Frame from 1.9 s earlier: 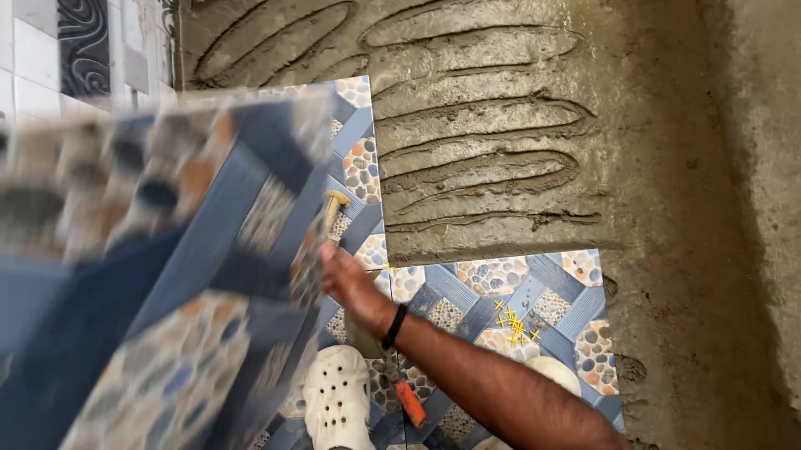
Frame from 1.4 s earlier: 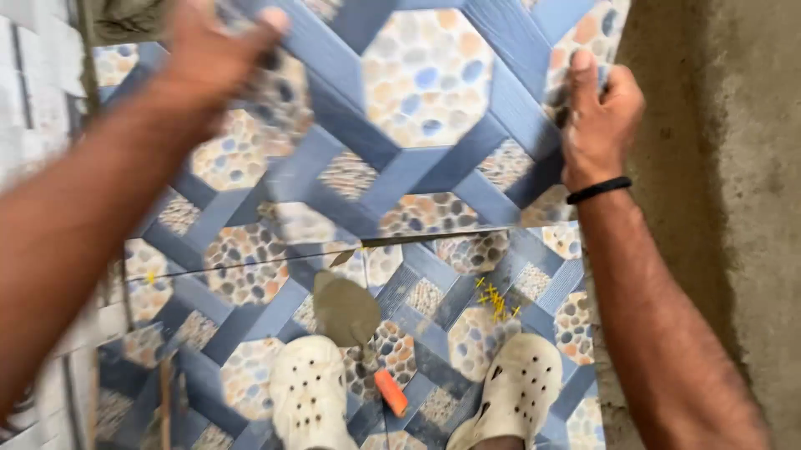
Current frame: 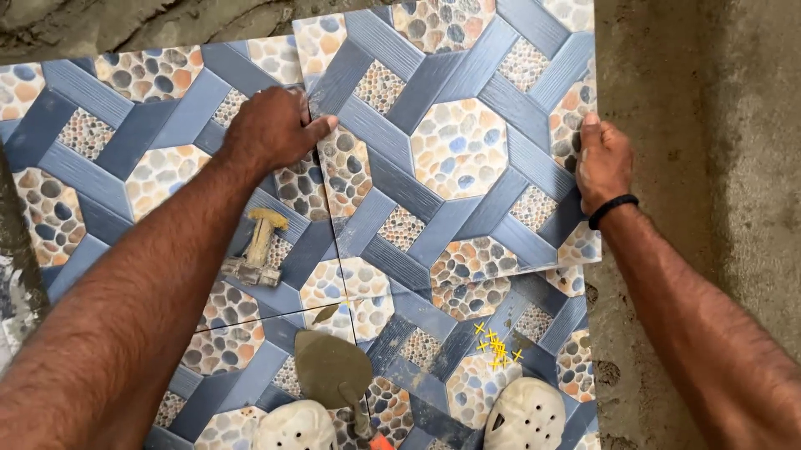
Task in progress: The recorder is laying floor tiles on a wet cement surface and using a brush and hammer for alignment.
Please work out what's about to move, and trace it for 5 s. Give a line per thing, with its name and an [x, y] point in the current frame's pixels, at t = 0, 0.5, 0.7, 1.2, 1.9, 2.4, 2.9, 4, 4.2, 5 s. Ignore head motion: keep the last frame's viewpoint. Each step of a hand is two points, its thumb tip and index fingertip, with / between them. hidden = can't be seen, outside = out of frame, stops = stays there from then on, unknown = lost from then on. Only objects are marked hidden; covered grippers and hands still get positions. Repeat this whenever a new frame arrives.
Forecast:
blue pebble-pattern floor tile: [458, 149] [461, 144] [460, 141] [456, 136] [474, 139] [454, 143] [457, 130] stops
small yellow-handled hammer: [258, 247] [258, 247] [258, 247] [258, 247] [258, 247] [258, 247] [287, 225] [600, 142] [576, 151] [499, 177]
left hand: [335, 126]/[299, 128] [344, 164]/[323, 75] [342, 170]/[324, 79] [340, 180]/[324, 81] [337, 171]/[326, 68] [335, 175]/[326, 64] [339, 173]/[330, 70] [347, 175]/[329, 58] [344, 172]/[329, 55] [344, 173]/[323, 54]
right hand: [592, 116]/[587, 151] [591, 119]/[588, 155] [587, 118]/[589, 156] [578, 116]/[597, 154] [551, 125]/[585, 162] [559, 124]/[584, 149] [286, 268]/[270, 245] [599, 119]/[597, 116] [574, 134]/[577, 126] [504, 150]/[507, 148]

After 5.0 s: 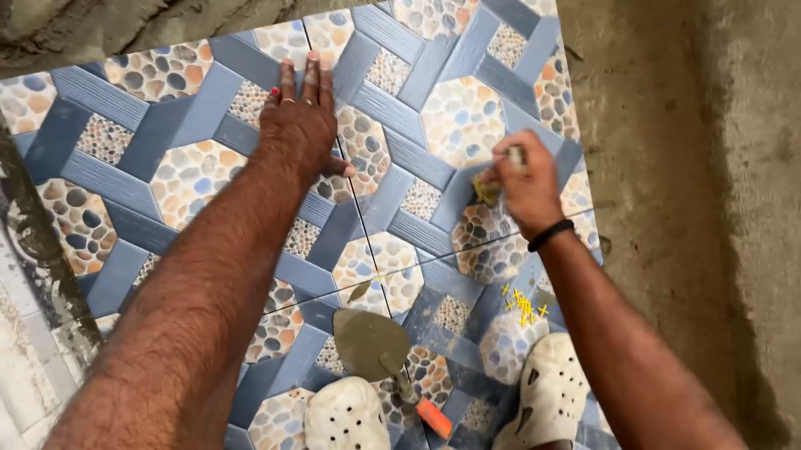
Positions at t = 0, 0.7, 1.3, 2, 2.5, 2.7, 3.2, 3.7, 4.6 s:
small yellow-handled hammer: [499, 174] [392, 196] [425, 101] [517, 117] [460, 163] [428, 186] [379, 205] [464, 162] [519, 131]
left hand: [350, 180]/[323, 67] [346, 183]/[323, 68] [338, 188]/[321, 77] stops
right hand: [505, 147]/[508, 145] [391, 189]/[385, 183] [426, 77]/[428, 71] [519, 105]/[525, 98] [462, 143]/[463, 140] [427, 174]/[423, 169] [364, 203]/[362, 197] [448, 172]/[453, 159] [515, 110]/[523, 98]

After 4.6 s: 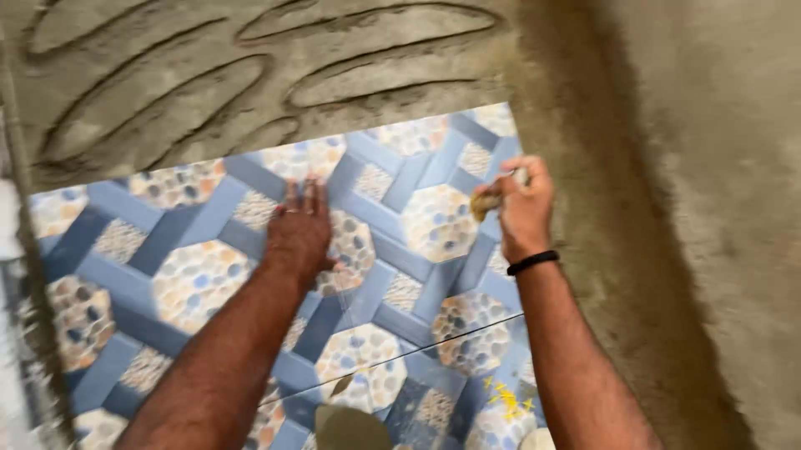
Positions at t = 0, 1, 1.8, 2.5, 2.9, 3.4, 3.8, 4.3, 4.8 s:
small yellow-handled hammer: [499, 191] [435, 208] [361, 287] [463, 226] [492, 207] [458, 181] [461, 146] [454, 190] [402, 240]
left hand: [336, 262]/[315, 170] [334, 257]/[316, 167] [334, 253]/[313, 166] [339, 252]/[316, 167] [339, 246]/[313, 159] [343, 246]/[322, 161] [342, 246]/[323, 161] [349, 257]/[320, 160] [349, 251]/[322, 156]
right hand: [494, 172]/[499, 162] [434, 201]/[431, 192] [353, 279]/[354, 276] [450, 225]/[451, 211] [483, 195]/[484, 189] [450, 174]/[457, 159] [446, 143]/[454, 128] [444, 181]/[447, 171] [393, 240]/[391, 237]

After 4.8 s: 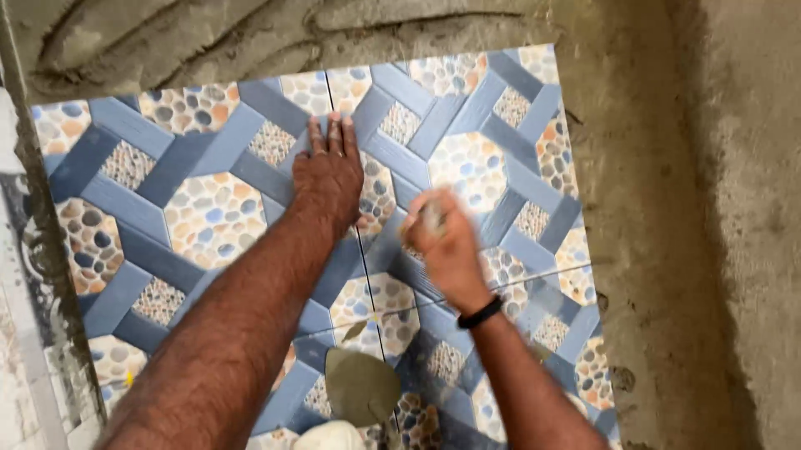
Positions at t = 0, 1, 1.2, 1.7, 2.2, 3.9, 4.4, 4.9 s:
small yellow-handled hammer: [422, 228] [447, 249] [429, 247] [223, 118] [194, 181] [148, 277] [26, 282] [26, 282]
left hand: [360, 232]/[344, 127] [347, 254]/[348, 179] [361, 266]/[356, 187] [245, 262]/[176, 181] [222, 262]/[135, 180] unknown
right hand: [412, 226]/[411, 223] [442, 236]/[448, 235] [414, 256]/[416, 243] [203, 149]/[178, 106] [153, 174]/[137, 151] [164, 271]/[128, 270] [107, 247]/[81, 229] [21, 125]/[70, 148]

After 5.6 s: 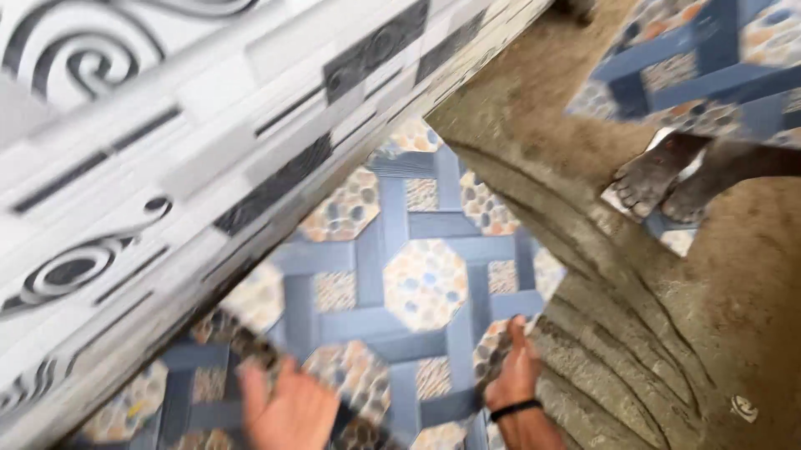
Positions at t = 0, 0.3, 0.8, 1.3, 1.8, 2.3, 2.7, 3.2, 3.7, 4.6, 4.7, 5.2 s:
blue pebble-pattern floor tile: [424, 284] [447, 261] [442, 228] [432, 225] [436, 224] [440, 227] [441, 224] [441, 225] [435, 223] [384, 266] stops
left hand: [250, 356]/[307, 328] [348, 304]/[341, 297] [352, 284]/[350, 279] [345, 286]/[352, 286] [365, 294]/[321, 249] [370, 297]/[327, 252] [377, 300]/[327, 250] [378, 297]/[327, 249] [378, 298]/[328, 251] outside outside outside
right hand: [520, 320]/[502, 330] [547, 303]/[533, 309] [544, 271]/[528, 276] [540, 263]/[525, 269] [533, 260]/[525, 272] [521, 261]/[541, 291] [515, 265]/[529, 289] [512, 265]/[524, 268] [512, 260]/[525, 260] [388, 306]/[399, 299] [354, 355]/[358, 349] [355, 399]/[379, 396]

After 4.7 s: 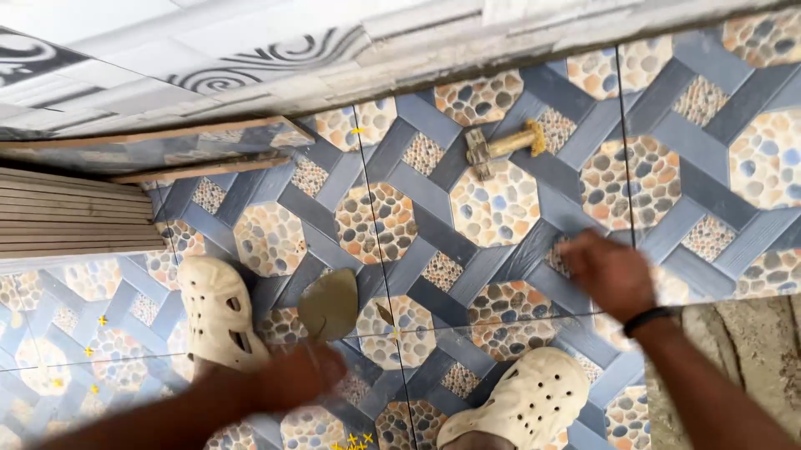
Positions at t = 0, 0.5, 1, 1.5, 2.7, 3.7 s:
bunch of yellow tile spacers: [354, 442] [437, 358] [533, 261] [511, 258] [544, 275] [549, 279]
left hand: [295, 332]/[284, 324] [418, 394]/[436, 376] [499, 269]/[514, 232] [473, 278]/[492, 261] [519, 276]/[516, 269] [532, 205]/[527, 205]
right hand: [572, 252]/[572, 251] [561, 280]/[577, 295] [522, 308]/[528, 284] [507, 300]/[506, 268] [541, 290]/[542, 289] [592, 344]/[590, 353]

